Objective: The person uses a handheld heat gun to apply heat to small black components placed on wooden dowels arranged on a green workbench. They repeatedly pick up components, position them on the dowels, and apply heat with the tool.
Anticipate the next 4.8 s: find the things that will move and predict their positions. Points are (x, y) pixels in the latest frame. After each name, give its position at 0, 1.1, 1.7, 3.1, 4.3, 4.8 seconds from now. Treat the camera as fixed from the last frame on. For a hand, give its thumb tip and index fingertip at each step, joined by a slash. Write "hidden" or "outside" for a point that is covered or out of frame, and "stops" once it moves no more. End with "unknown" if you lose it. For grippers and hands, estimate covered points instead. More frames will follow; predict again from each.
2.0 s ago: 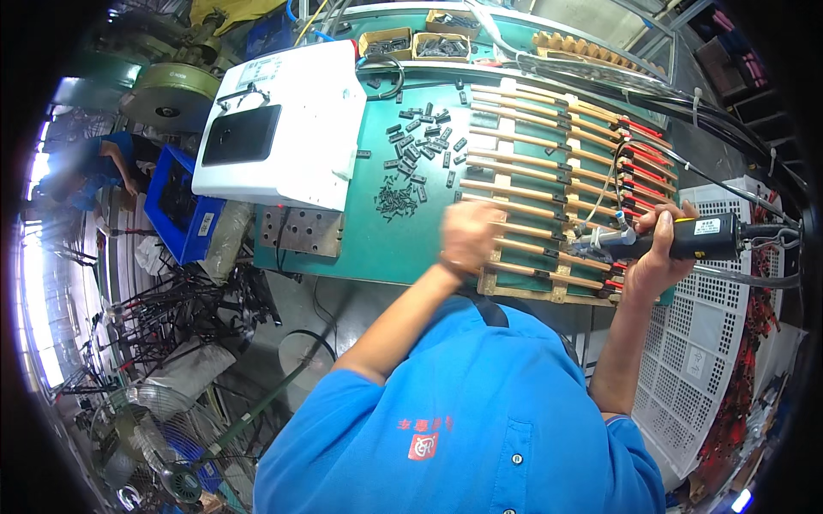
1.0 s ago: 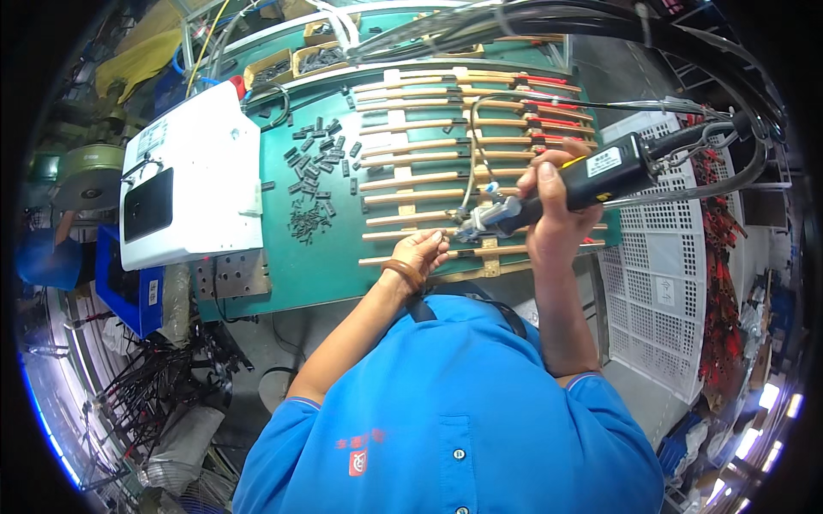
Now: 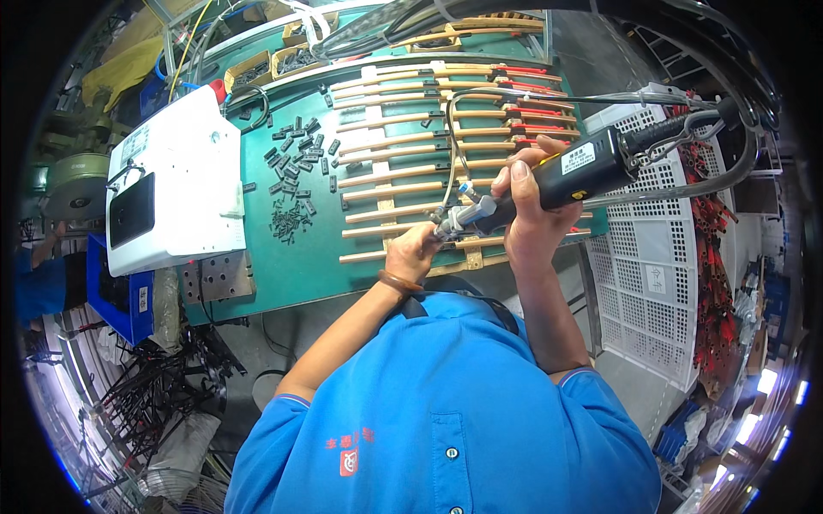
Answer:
black corded handheld power tool: (538, 185) (534, 183) (524, 188) (497, 189) (530, 153) (521, 158)
left hand: (436, 246)/(436, 231) (440, 231)/(440, 221) (440, 230)/(438, 221) (413, 229)/(417, 222) (442, 212)/(441, 201) (444, 212)/(440, 203)
right hand: (516, 167)/(539, 137) (515, 163)/(538, 141) (501, 171)/(526, 149) (467, 178)/(476, 177) (508, 135)/(528, 116) (497, 141)/(522, 121)

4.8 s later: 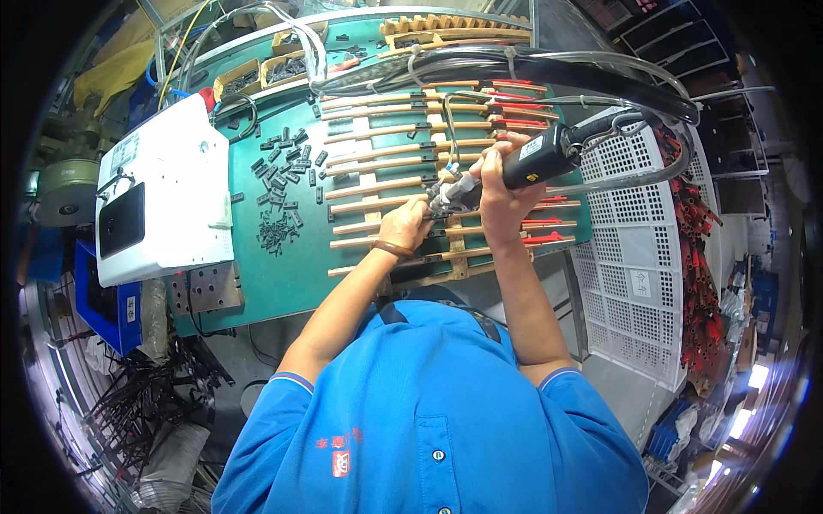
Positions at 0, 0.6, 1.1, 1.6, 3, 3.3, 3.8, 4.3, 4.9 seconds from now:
black corded handheld power tool: (508, 171) (498, 176) (494, 175) (481, 179) (508, 178) (507, 181) (497, 193) (493, 179) (488, 182)
right hand: (484, 154)/(509, 134) (465, 161)/(485, 149) (468, 160)/(487, 147) (454, 162)/(471, 149) (481, 162)/(502, 147) (482, 162)/(503, 146) (469, 175)/(476, 164) (461, 168)/(484, 148) (455, 171)/(477, 151)

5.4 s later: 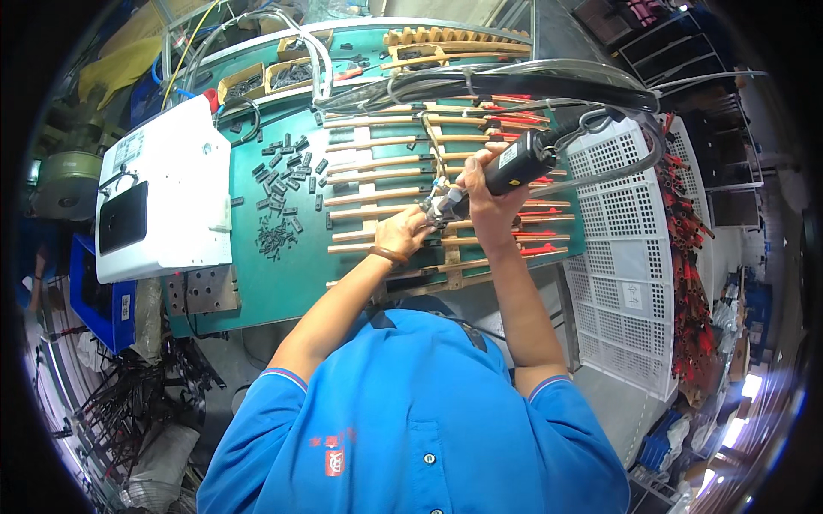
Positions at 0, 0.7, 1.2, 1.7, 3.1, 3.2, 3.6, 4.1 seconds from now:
black corded handheld power tool: (496, 175) (497, 181) (491, 184) (484, 190) (481, 211) (482, 210) (478, 213) (489, 201)
left hand: (432, 229)/(427, 224) (431, 229)/(426, 222) (429, 231)/(423, 223) (412, 232)/(413, 224) (418, 228)/(414, 222) stops
right hand: (466, 165)/(487, 144) (471, 170)/(492, 144) (459, 172)/(482, 151) (450, 176)/(470, 160) (456, 197)/(460, 190) (458, 195)/(468, 187) (450, 197)/(468, 189) (468, 183)/(487, 165)

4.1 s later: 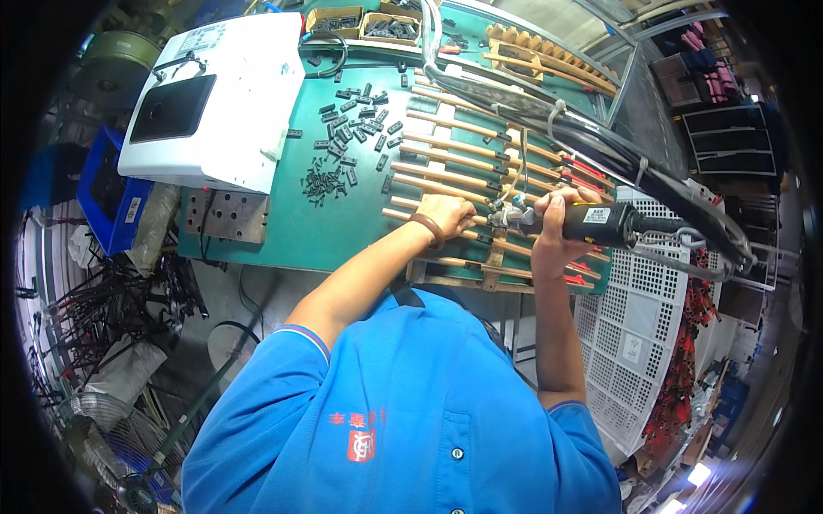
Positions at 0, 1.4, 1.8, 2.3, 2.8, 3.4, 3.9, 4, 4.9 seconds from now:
black corded handheld power tool: (568, 221) (579, 205) (611, 211) (595, 210) (581, 212) (571, 220) (571, 208) (570, 197) (598, 220)
right hand: (554, 198)/(578, 188) (607, 211)/(581, 170) (622, 202)/(614, 175) (579, 182)/(601, 175) (560, 187)/(584, 181) (543, 198)/(573, 191) (545, 194)/(564, 180) (544, 183)/(566, 171) (579, 196)/(601, 189)

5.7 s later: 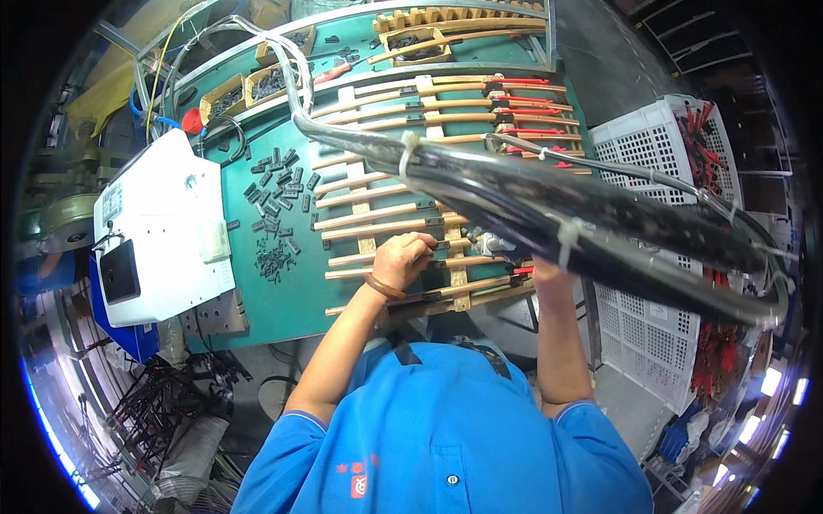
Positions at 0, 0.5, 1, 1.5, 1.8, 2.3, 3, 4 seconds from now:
black corded handheld power tool: (540, 244) (547, 235) (546, 239) (540, 234) (537, 230) (535, 237) (540, 252) (535, 267)
left hand: (428, 257)/(426, 253) (424, 253)/(422, 250) (428, 251)/(431, 249) (408, 243)/(408, 236) (420, 241)/(421, 230) (303, 285)/(297, 280) (284, 248)/(283, 245) (435, 278)/(439, 269)
right hand: (528, 226)/(552, 190) (506, 223)/(541, 188) (502, 230)/(540, 192) (501, 220)/(532, 188) (500, 218)/(527, 189) (509, 217)/(527, 187) (515, 229)/(531, 204) (500, 248)/(527, 208)

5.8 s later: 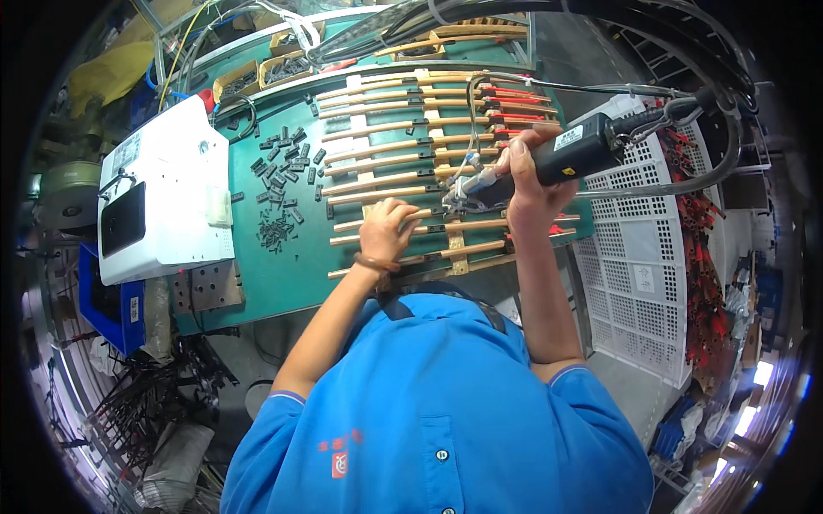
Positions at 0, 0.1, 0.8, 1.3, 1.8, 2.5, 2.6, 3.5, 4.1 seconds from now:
black corded handheld power tool: (538, 167) (536, 165) (511, 164) (505, 166) (497, 170) (486, 179) (486, 177) (497, 179) (484, 182)
left hand: (415, 223)/(415, 207) (420, 219)/(419, 206) (436, 218)/(430, 209) (437, 219)/(429, 210) (411, 222)/(409, 215) stops
right hand: (513, 146)/(531, 128) (511, 143)/(528, 125) (485, 150)/(508, 131) (475, 156)/(498, 135) (461, 162)/(488, 139) (455, 165)/(479, 144) (458, 164)/(479, 138) (473, 165)/(495, 136) (469, 168)/(490, 145)

